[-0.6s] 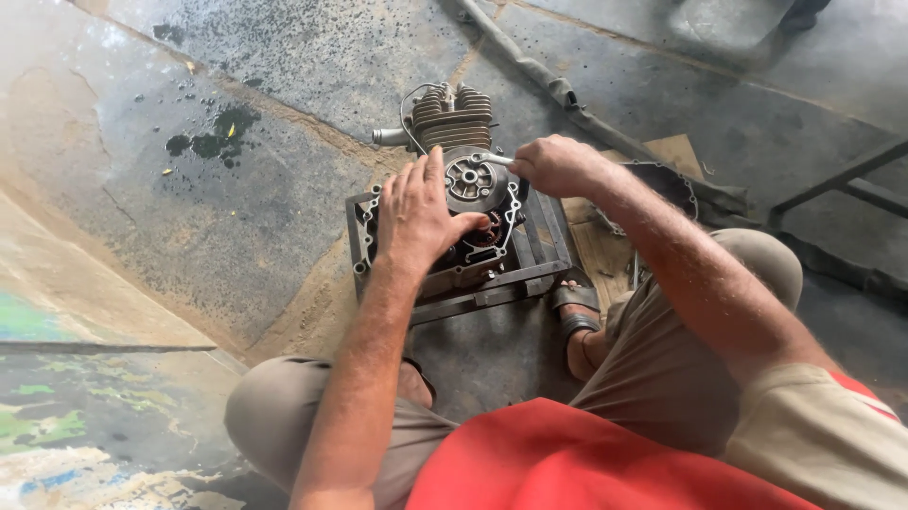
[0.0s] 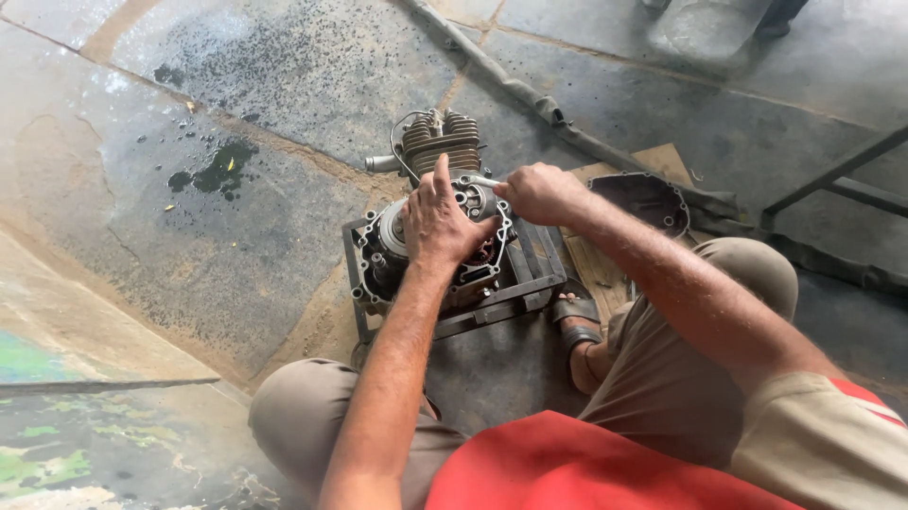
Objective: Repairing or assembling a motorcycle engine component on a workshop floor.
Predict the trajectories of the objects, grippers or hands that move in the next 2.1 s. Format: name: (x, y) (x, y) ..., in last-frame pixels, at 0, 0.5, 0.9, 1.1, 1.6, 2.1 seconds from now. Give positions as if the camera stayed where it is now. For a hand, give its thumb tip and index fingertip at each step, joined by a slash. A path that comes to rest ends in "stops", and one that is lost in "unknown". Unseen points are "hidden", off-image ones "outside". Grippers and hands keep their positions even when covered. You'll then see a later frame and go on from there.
right hand: (493, 187)/(518, 206) (488, 196)/(511, 218) (489, 205)/(506, 230) (489, 200)/(505, 228) (487, 202)/(488, 224) (486, 205)/(490, 225)

